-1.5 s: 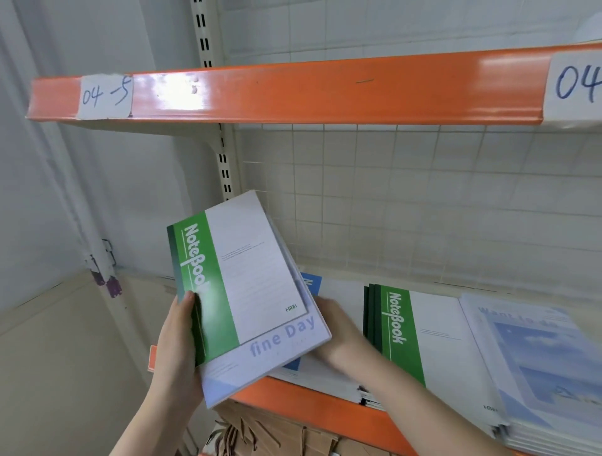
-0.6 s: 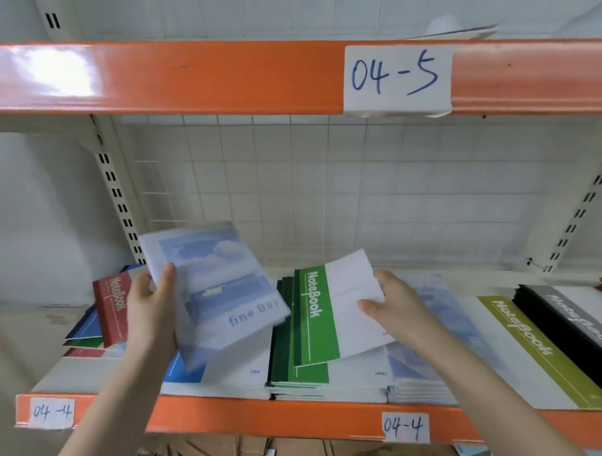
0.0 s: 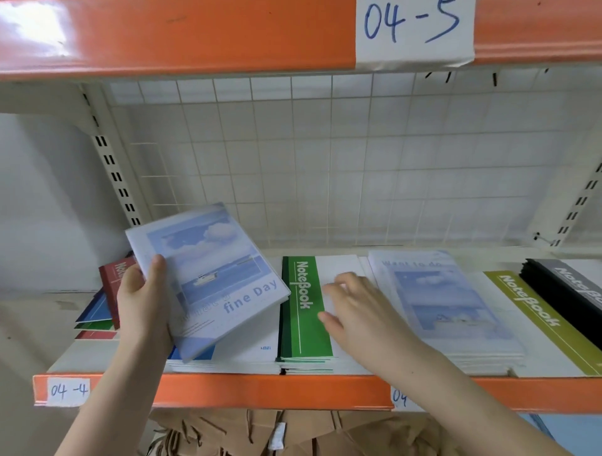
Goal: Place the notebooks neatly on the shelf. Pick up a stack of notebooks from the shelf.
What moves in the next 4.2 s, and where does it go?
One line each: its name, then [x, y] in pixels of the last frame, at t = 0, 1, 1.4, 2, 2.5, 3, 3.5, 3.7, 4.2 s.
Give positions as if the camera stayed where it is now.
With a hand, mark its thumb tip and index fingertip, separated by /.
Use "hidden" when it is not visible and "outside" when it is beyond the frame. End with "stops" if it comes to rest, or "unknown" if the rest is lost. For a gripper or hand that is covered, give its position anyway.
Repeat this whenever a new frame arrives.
pale blue 'fine Day' notebook: [207, 277] [439, 297] [431, 295] [417, 298] [425, 293] stops
red and white notebook: [118, 287] [118, 287] [118, 287] [118, 287] [118, 287] [118, 287] [118, 287] [142, 280] [140, 283]
left hand: [158, 253]/[165, 267] [385, 270]/[386, 256] [391, 301]/[395, 279] [314, 273]/[318, 258] [276, 291]/[284, 282] [299, 362]/[294, 342] [210, 304]/[211, 298] [115, 301]/[118, 299] [107, 289]/[110, 302]
right hand: [320, 305]/[322, 279] [473, 278]/[460, 270] [462, 276]/[456, 276] [432, 272]/[428, 247] [303, 265]/[308, 265] [288, 254]/[298, 266] [256, 241]/[260, 242] [199, 256]/[200, 261] [177, 264]/[180, 268]

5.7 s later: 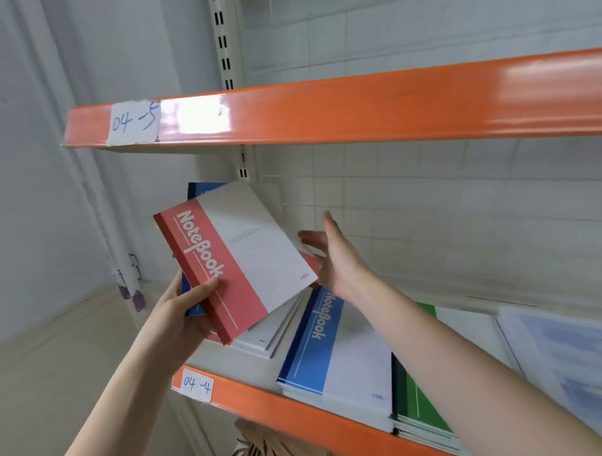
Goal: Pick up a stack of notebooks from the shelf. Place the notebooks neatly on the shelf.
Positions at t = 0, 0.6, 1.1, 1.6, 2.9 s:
red and white notebook: [235, 259] outside outside outside hidden
blue and white notebook: [207, 244] [575, 259] outside outside outside
red and white notebook: [309, 266] [499, 242] outside outside outside
pale blue 'Weather' lighthouse notebook: hidden [475, 220] outside outside outside
left hand: [219, 282]/[218, 253] [542, 273]/[541, 261] outside outside outside
right hand: [321, 215]/[297, 238] outside outside outside outside

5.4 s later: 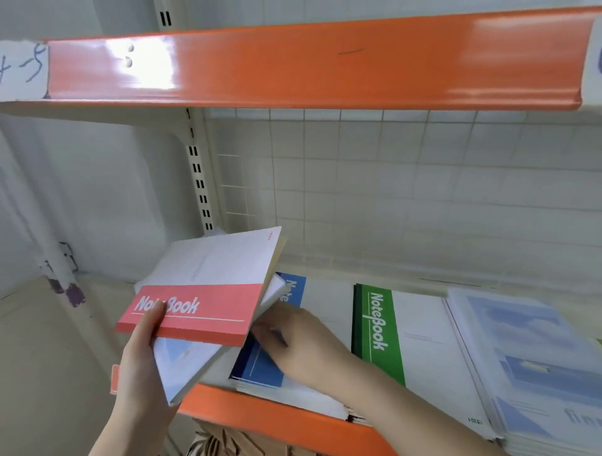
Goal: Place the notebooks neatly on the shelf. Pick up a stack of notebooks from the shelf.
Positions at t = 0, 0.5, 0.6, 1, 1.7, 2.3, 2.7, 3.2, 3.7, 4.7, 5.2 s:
red and white notebook: [209, 287] [395, 296] [452, 293] outside outside outside outside outside hidden hidden hidden
pale blue 'Weather' lighthouse notebook: [193, 348] [470, 358] [534, 359] outside outside outside outside [568, 371] [567, 377] stops
green and white notebook: hidden [227, 294] [227, 294] [227, 294] [227, 294] [227, 294] [227, 294] [227, 294] [227, 294] [201, 297] [160, 237]
red and white notebook: hidden hidden hidden hidden hidden hidden [183, 339] [183, 339] [183, 339] [177, 333] [154, 290]
left hand: [164, 301]/[185, 295] [422, 279]/[413, 273] [504, 304]/[474, 280] outside outside outside [531, 318]/[517, 320] [496, 341]/[475, 352] [392, 317]/[409, 306] [157, 306]/[155, 298] [119, 265]/[117, 256]
right hand: [254, 323]/[249, 330] [496, 291]/[497, 292] [582, 292]/[585, 295] outside outside outside outside [599, 360]/outside [520, 312]/[500, 308] [214, 316]/[221, 310] [201, 251]/[209, 261]

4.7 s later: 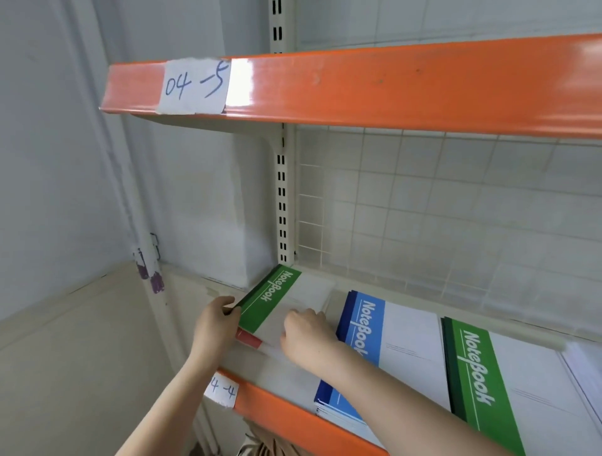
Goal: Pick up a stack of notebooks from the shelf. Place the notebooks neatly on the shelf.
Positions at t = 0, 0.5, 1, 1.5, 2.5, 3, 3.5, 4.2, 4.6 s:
green and white notebook: [277, 306] [255, 244] [449, 300] [546, 384] [530, 372] [520, 409] [536, 421] [551, 428] [551, 428]
blue and white notebook: hidden hidden hidden hidden [435, 330] [377, 317] [389, 325] [398, 374] [398, 374]
red and white notebook: [254, 338] [248, 296] [408, 361] [407, 300] [375, 270] [325, 265] [344, 271] [289, 261] [333, 279]
left hand: [235, 308]/[233, 298] [217, 266]/[216, 258] [376, 327]/[386, 307] [354, 314]/[359, 304] [382, 295]/[381, 314] [331, 284]/[333, 302] [342, 292]/[344, 306] [258, 274]/[263, 258] [297, 293]/[307, 283]
right hand: [291, 327]/[296, 322] [292, 262]/[295, 272] [505, 293]/[500, 307] outside/[601, 342] [592, 331]/[600, 327] [481, 361]/[483, 334] [472, 338]/[478, 328] [437, 348]/[442, 344] [407, 349]/[407, 334]

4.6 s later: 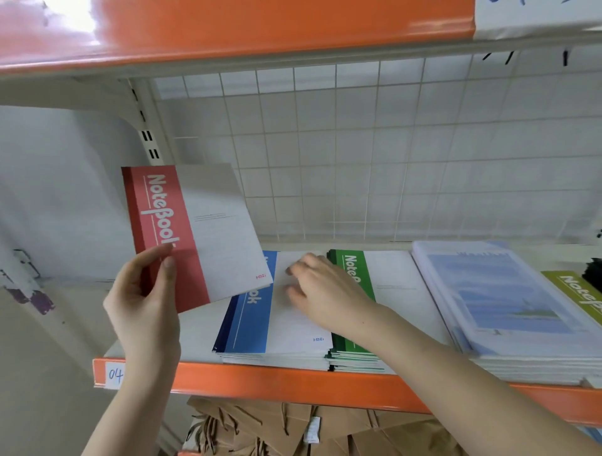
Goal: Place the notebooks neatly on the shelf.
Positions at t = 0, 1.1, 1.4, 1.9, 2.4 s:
blue and white notebook: [277, 303] [319, 291] hidden hidden hidden
red and white notebook: [193, 235] [446, 216] outside outside outside
left hand: [167, 259]/[167, 245] [412, 235]/[383, 194] [587, 278]/[580, 233] outside outside
right hand: [289, 282]/[294, 272] [495, 234]/[491, 218] outside outside outside

